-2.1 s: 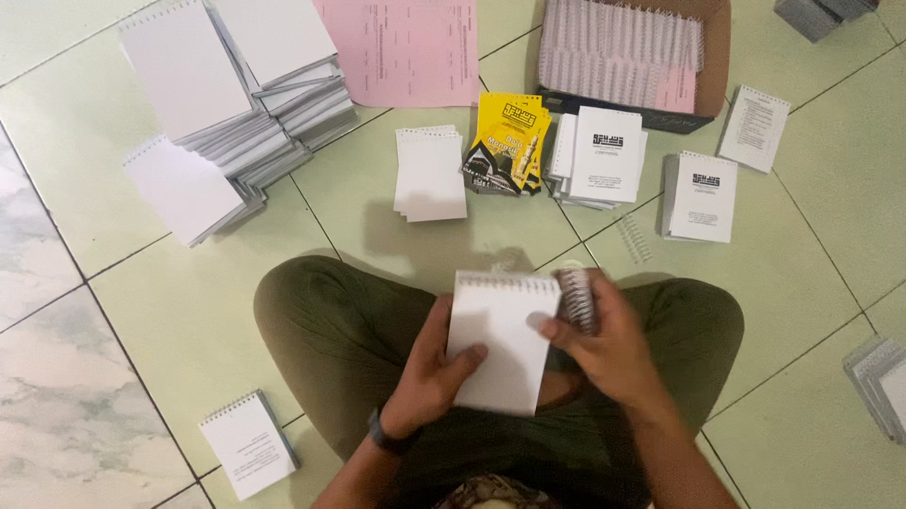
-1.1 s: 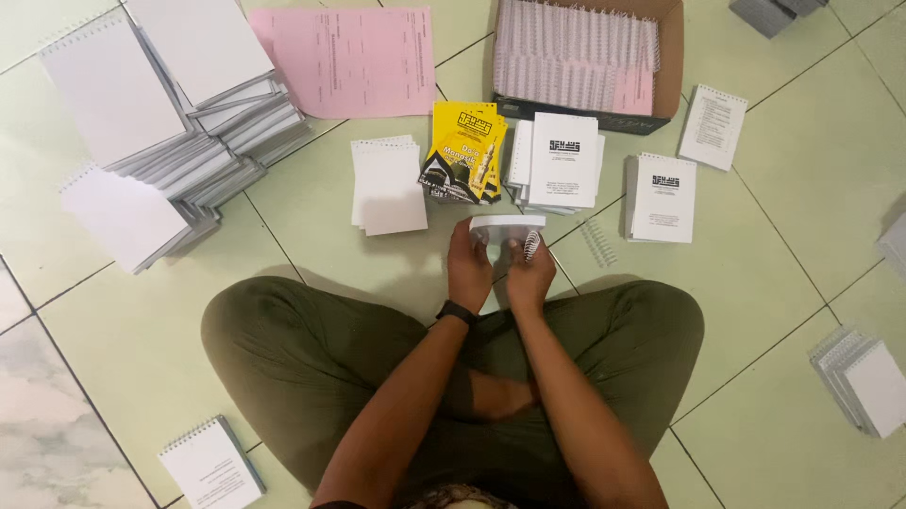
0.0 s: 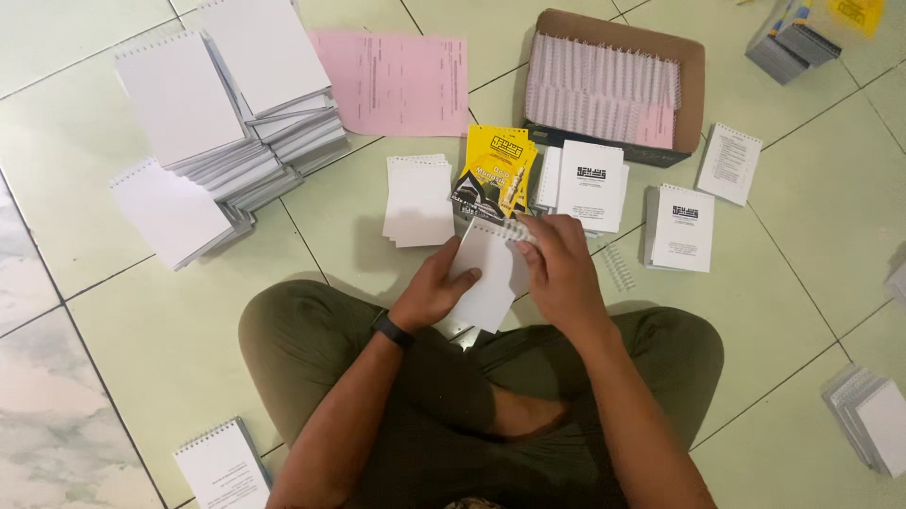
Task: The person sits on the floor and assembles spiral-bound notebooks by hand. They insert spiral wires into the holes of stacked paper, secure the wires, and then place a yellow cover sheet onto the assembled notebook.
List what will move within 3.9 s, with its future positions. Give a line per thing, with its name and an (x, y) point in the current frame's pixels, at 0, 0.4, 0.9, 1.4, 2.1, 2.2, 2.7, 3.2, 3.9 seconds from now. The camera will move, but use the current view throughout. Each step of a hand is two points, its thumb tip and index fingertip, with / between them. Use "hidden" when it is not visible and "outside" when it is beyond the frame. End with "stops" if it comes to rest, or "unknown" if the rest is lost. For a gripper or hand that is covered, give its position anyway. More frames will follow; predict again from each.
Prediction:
white punched paper stack: (488, 276) (487, 280) (493, 290) (496, 293) (497, 303) (499, 306) (499, 311) (493, 303) (484, 294)
white spiral wire: (515, 230) (503, 231) (512, 239) (516, 244) (522, 254) (530, 265) (525, 259) (521, 255) (511, 245)
left hand: (483, 275)/(470, 246) (481, 279)/(476, 258) (485, 286)/(487, 260) (487, 287)/(496, 270) (488, 291)/(496, 279) (488, 291)/(497, 279) (493, 299)/(505, 278) (483, 290)/(493, 269) (471, 282)/(484, 255)
right hand: (524, 243)/(520, 214) (502, 239)/(498, 219) (507, 252)/(510, 233) (505, 262)/(509, 242) (498, 249)/(506, 245) (502, 247)/(506, 249) (508, 260)/(517, 259) stops

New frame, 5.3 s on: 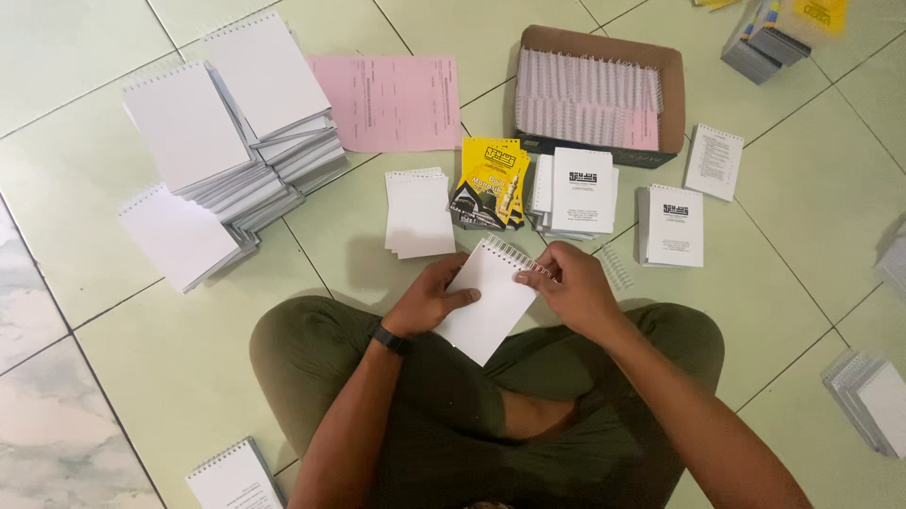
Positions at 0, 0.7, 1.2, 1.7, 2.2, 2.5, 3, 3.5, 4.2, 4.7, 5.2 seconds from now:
white punched paper stack: (487, 301) (490, 306) (490, 307) (496, 317) (495, 310) (498, 313) (500, 320) (501, 316) (500, 317) (492, 336) (465, 367)
white spiral wire: (514, 256) (517, 258) (514, 257) (516, 265) (523, 270) (528, 278) (532, 286) (528, 279) (525, 276) (514, 321) (501, 405)
left hand: (481, 292)/(489, 268) (484, 296)/(494, 270) (483, 296)/(492, 271) (493, 306)/(500, 295) (486, 302)/(495, 287) (490, 303)/(500, 290) (490, 311)/(500, 293) (494, 306)/(503, 288) (492, 304)/(501, 287) (469, 344)/(472, 319) (449, 381)/(456, 371)
right hand: (517, 277)/(539, 274) (515, 274)/(524, 268) (504, 268)/(511, 257) (502, 268)/(510, 260) (505, 275)/(520, 267) (505, 288)/(526, 278) (525, 295)/(539, 287) (522, 296)/(543, 287) (540, 294)/(553, 294) (537, 337)/(552, 324) (533, 365)/(530, 350)

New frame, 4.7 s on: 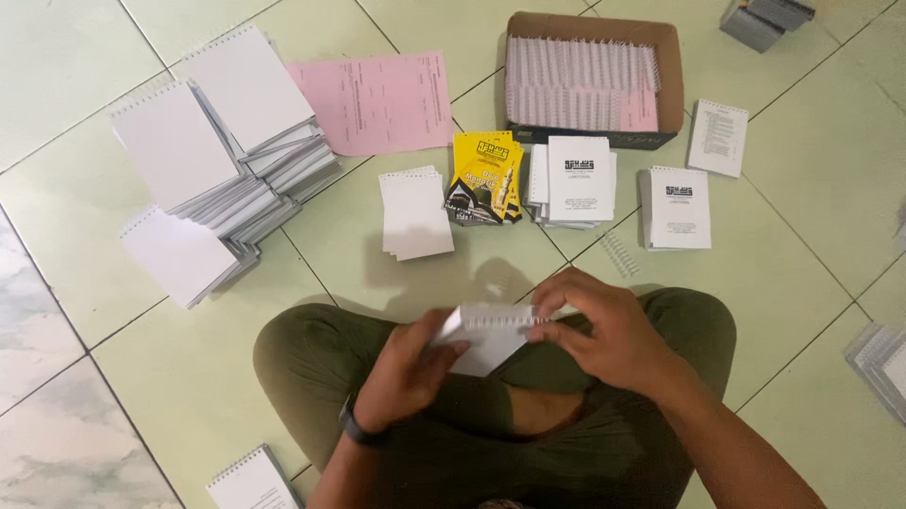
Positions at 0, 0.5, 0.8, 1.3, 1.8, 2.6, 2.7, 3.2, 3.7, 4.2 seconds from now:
white punched paper stack: (486, 338) (455, 371) (447, 356) (461, 351) (461, 350) (475, 366) (470, 368) (480, 380) (480, 376) (451, 375)
white spiral wire: (507, 321) (496, 409) (488, 403) (484, 384) (480, 373) (488, 361) (478, 356) (503, 369) (505, 358) (476, 353)
left hand: (462, 347)/(464, 322) (439, 388)/(444, 378) (441, 366)/(447, 357) (418, 355)/(446, 349) (410, 361)/(440, 351) (423, 374)/(443, 358) (436, 378)/(444, 361) (441, 389)/(450, 370) (450, 385)/(451, 361) (420, 385)/(420, 366)
right hand: (531, 336)/(545, 322) (528, 365)/(521, 350) (508, 366)/(506, 356) (512, 355)/(502, 355) (481, 369)/(475, 347) (475, 384)/(491, 355) (485, 372)/(487, 354) (502, 392)/(506, 367) (487, 391)/(489, 324) (474, 369)/(491, 345)

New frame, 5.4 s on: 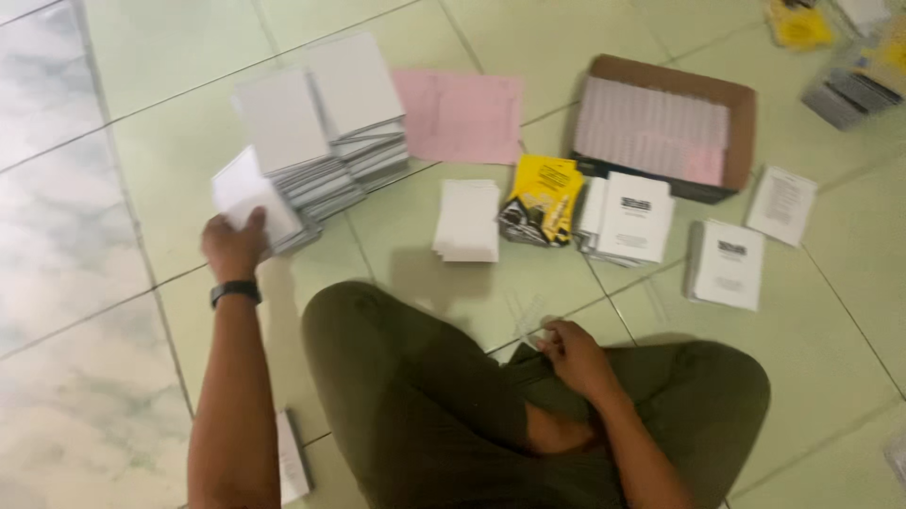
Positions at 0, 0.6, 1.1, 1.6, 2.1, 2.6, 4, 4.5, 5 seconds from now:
paper stack with printed title page: (634, 216) (634, 216) (641, 214) (640, 215) (615, 276) (611, 254) (448, 197) (455, 205) (458, 220)
yellow and black cover sheet: (539, 201) (539, 201) (539, 201) (539, 201) (539, 201) (539, 201) (541, 194) (539, 193) (457, 215)
left hand: (264, 211)/(238, 223) (264, 216)/(211, 219) (381, 243)/(361, 218) (383, 245)/(370, 222) (572, 299)/(537, 273) (577, 261)/(573, 237) (441, 204)/(432, 189) (448, 206)/(440, 195) (442, 193)/(450, 199)
right hand: (537, 341)/(546, 327) (662, 249)/(687, 246) (635, 229)/(674, 236) (630, 224)/(670, 227) (614, 293)/(634, 273) (606, 270)/(618, 254) (548, 241)/(541, 211) (565, 219)/(557, 213) (497, 247)/(474, 236)

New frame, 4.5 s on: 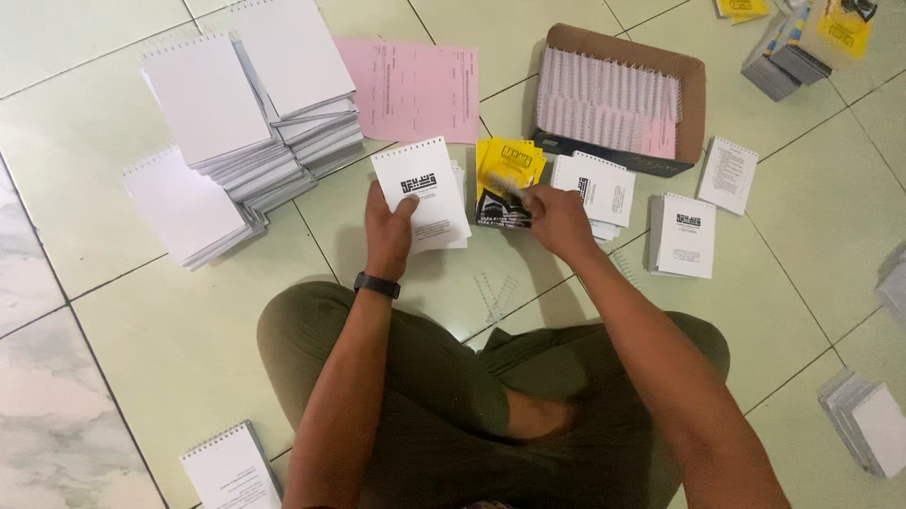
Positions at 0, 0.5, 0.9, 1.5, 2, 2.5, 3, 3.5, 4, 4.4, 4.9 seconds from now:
paper stack with printed title page: (422, 195) (427, 211) (386, 201) (367, 185) (335, 169) (426, 217) (514, 235) (540, 247) (532, 249) (531, 250) (499, 200)
yellow and black cover sheet: (505, 177) (423, 204) (389, 195) (370, 178) (345, 165) (407, 194) (512, 206) hidden hidden hidden hidden
white punched cover sheet: (445, 206) (445, 206) (445, 206) (429, 204) (431, 196) (463, 208) (517, 242) (542, 256) (535, 259) (534, 260) (504, 206)
left hand: (413, 196)/(403, 184) (405, 181)/(413, 187) (379, 192)/(355, 177) (361, 183)/(331, 172) (338, 187)/(310, 182) (418, 200)/(408, 184) (517, 238)/(496, 215) (520, 254)/(515, 225) (513, 259)/(513, 240) (510, 259)/(512, 241) (480, 212)/(473, 195)
right hand: (534, 204)/(525, 197) (468, 238)/(444, 227) (439, 259)/(431, 233) (444, 245)/(433, 244) (448, 223)/(444, 225) (488, 247)/(464, 232) (524, 258)/(525, 243) (541, 269)/(542, 269) (539, 277)/(543, 265) (543, 272)/(543, 261) (510, 310)/(496, 294)

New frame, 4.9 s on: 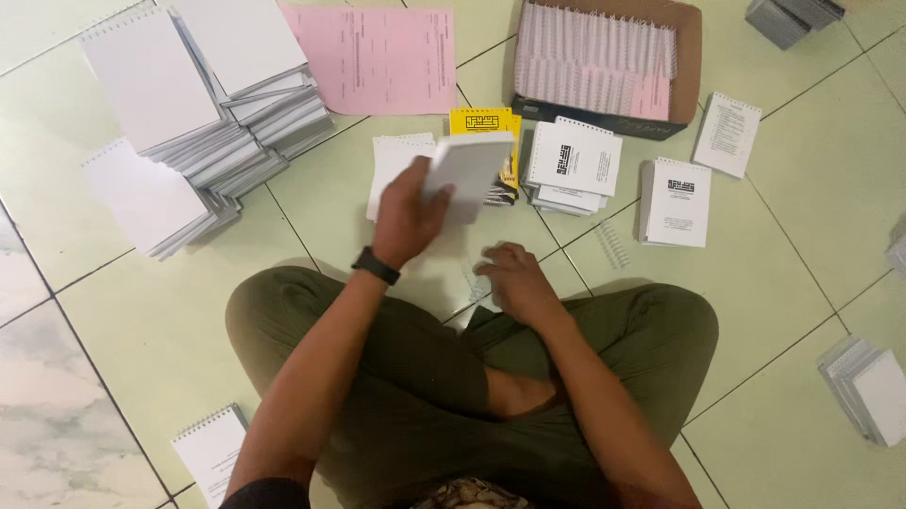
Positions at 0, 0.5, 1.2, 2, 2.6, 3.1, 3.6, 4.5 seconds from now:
paper stack with printed title page: (467, 173) (431, 170) (479, 229) (484, 252) (485, 254) (492, 269) (483, 274) (485, 275)
white punched cover sheet: (467, 180) (433, 174) (480, 231) (485, 252) (486, 254) (493, 269) (483, 274) (486, 275)
white spiral wire: (478, 283) (493, 269) (543, 229) (521, 211) (526, 214) (532, 227) stops
left hand: (448, 187)/(438, 169) (418, 183)/(407, 174) (470, 228)/(474, 203) (482, 246)/(490, 228) (483, 246)/(490, 231) (492, 258)/(507, 234) (491, 264)/(505, 223) (500, 265)/(504, 219)
right hand: (493, 286)/(478, 271) (486, 279)/(491, 261) (538, 239)/(539, 222) (523, 222)/(533, 207) (527, 226)/(537, 200) (525, 244)/(535, 215) (509, 230)/(516, 222) (515, 223)/(522, 221)

